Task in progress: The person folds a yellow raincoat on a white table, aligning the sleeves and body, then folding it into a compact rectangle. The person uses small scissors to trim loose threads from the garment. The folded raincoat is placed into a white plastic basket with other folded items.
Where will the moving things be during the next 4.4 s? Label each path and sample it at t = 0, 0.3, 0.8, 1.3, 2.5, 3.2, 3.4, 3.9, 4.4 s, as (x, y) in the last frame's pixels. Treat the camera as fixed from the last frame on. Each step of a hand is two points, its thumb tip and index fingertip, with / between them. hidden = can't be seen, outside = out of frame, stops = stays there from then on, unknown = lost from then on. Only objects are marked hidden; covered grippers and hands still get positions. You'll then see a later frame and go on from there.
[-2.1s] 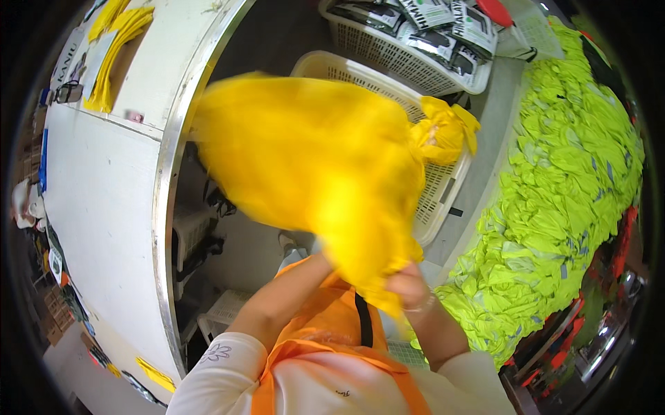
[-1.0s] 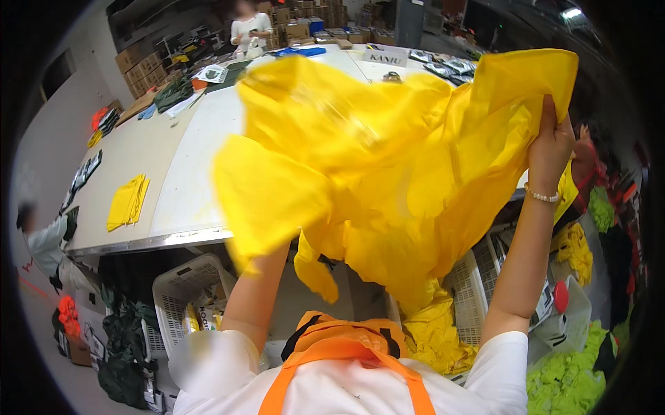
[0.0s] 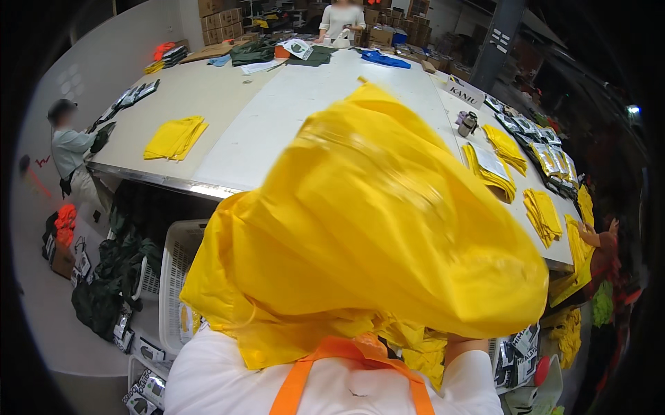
yellow hooded raincoat: (364, 228) (424, 202) (333, 242) (324, 253) (360, 180) (358, 175) (360, 163) (357, 171) (361, 166)
left hand: (234, 193)/(270, 175) (279, 222)/(334, 229) (245, 183)/(258, 187) (115, 216)/(110, 219) (303, 132)/(295, 133) (357, 185)/(351, 184) (356, 156)/(361, 162) (366, 178)/(363, 180) (364, 158)/(366, 161)
right hand: (434, 260)/(429, 249) (506, 160)/(504, 149) (422, 254)/(416, 240) (526, 214)/(533, 211) (419, 154)/(419, 153) (374, 178)/(379, 181) (380, 158)/(380, 164) (383, 153)/(385, 149) (373, 182)/(374, 186)

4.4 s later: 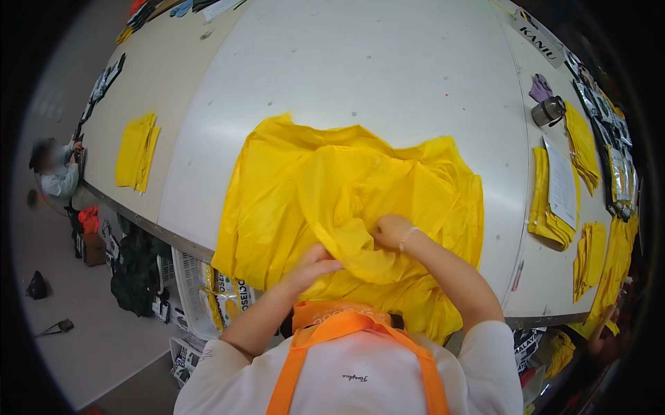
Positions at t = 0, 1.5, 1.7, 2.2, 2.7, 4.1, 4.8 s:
yellow hooded raincoat: (351, 223) (357, 227) (356, 228) (352, 228) (352, 232) (370, 216) (369, 214)
small pink thread scissors: (517, 275) (517, 275) (517, 275) (517, 275) (517, 275) (419, 160) (419, 158)
left hand: (343, 258)/(351, 243) (305, 202)/(301, 192) (356, 244)/(358, 234) (353, 238)/(355, 231) (328, 207)/(328, 188) (408, 144)/(407, 142) (408, 142)/(407, 141)
right hand: (375, 230)/(378, 231) (455, 218)/(454, 220) (450, 206)/(452, 213) (463, 196)/(465, 203) (379, 240)/(379, 217) (415, 166)/(421, 165) (416, 163)/(420, 163)

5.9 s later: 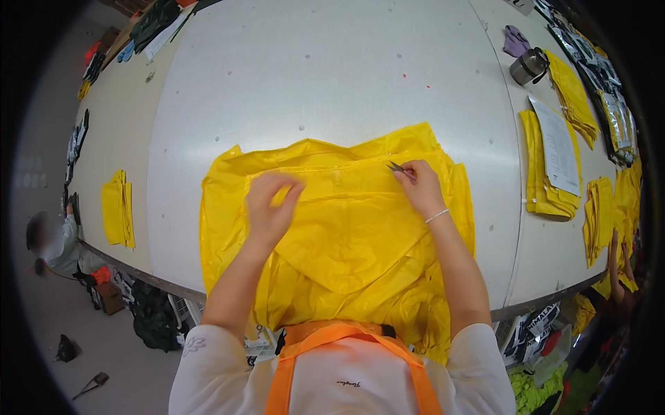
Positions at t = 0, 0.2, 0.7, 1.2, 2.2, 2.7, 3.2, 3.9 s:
yellow hooded raincoat: (339, 233) (339, 233) (314, 245) (312, 230) (303, 232) (332, 236) (326, 245) (328, 244)
small pink thread scissors: (400, 169) (404, 158) (334, 168) (277, 155) (407, 149) (492, 218) (498, 255) (498, 255)
left hand: (297, 190)/(294, 189) (271, 319)/(264, 315) (271, 169)/(261, 154) (276, 157)/(278, 152) (212, 236)/(207, 244) (258, 239)/(250, 234) (308, 212)/(306, 192) (335, 233)/(339, 214)
right hand: (396, 173)/(403, 169) (396, 165)/(405, 156) (348, 169)/(356, 161) (297, 159)/(303, 155) (419, 155)/(422, 146) (487, 212)/(490, 212) (354, 217)/(352, 205) (349, 253)/(349, 240)

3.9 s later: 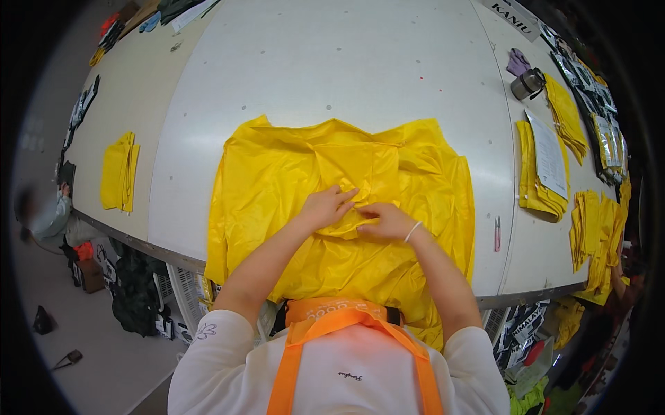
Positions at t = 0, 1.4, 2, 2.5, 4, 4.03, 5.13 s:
small pink thread scissors: (497, 234) (377, 143) (370, 141) (362, 136) (376, 141) (373, 144) (379, 132)
left hand: (350, 206)/(355, 190) (364, 149)/(361, 146) (365, 147)/(362, 144) (352, 137)/(357, 116) stops
right hand: (363, 225)/(362, 214) (377, 151)/(384, 143) (375, 150)/(379, 143) (360, 146)/(366, 140) (377, 144)/(384, 140) (375, 149)/(383, 144) (381, 134)/(384, 133)

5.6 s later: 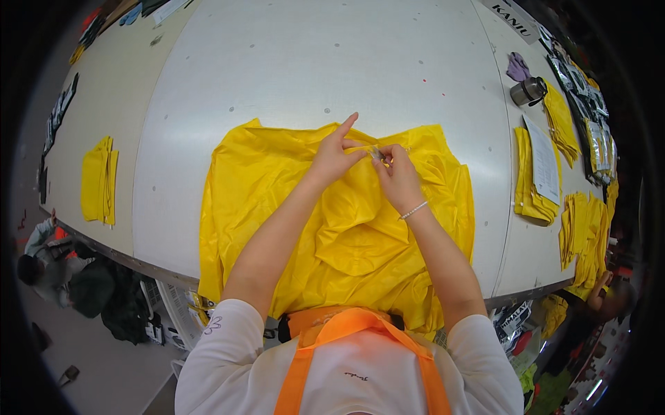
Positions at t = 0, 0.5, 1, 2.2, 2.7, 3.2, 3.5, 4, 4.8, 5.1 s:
yellow hooded raincoat: (338, 220) (337, 220) (338, 220) (339, 220) (337, 223) (344, 227) (345, 228) (351, 228) (341, 230) (340, 230)
small pink thread scissors: (381, 157) (381, 150) (393, 155) (382, 160) (495, 221) (495, 234) stops
left hand: (364, 154)/(355, 115) (365, 157)/(358, 117) (363, 152)/(351, 118) (365, 153)/(358, 118) (362, 224)/(367, 198) unknown
right hand: (375, 161)/(384, 153) (374, 152)/(380, 150) (386, 153)/(388, 154) (375, 159)/(381, 161) (492, 220)/(495, 222) (405, 190)/(410, 176) (397, 146)/(401, 145) (372, 239)/(374, 219) (362, 224)/(371, 214) (359, 196)/(367, 192)

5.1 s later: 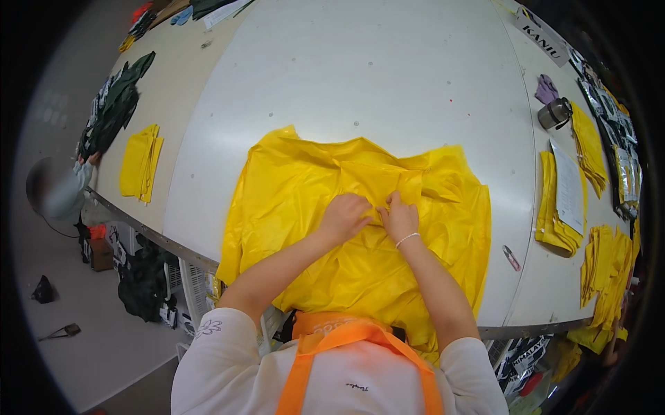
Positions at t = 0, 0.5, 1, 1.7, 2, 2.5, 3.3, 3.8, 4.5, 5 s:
yellow hooded raincoat: (356, 237) (359, 232) (360, 230) (359, 229) (360, 228) (364, 223) (357, 218) (359, 214) (367, 220) (374, 229)
left hand: (370, 219)/(368, 204) (367, 202)/(369, 189) (366, 209)/(375, 195) (372, 185)/(371, 172) (366, 154)/(366, 148) (346, 130)/(350, 129) (407, 178)/(405, 153) (416, 184)/(417, 157) (427, 192)/(429, 167) (440, 169)/(430, 169)
right hand: (380, 207)/(388, 204) (383, 202)/(388, 198) (415, 167)/(419, 162) (388, 180)/(391, 178) (384, 181)/(389, 176) (386, 176)/(389, 172) (412, 163)/(414, 155) (428, 157)/(422, 142) (441, 170)/(443, 168) (444, 168)/(443, 163)

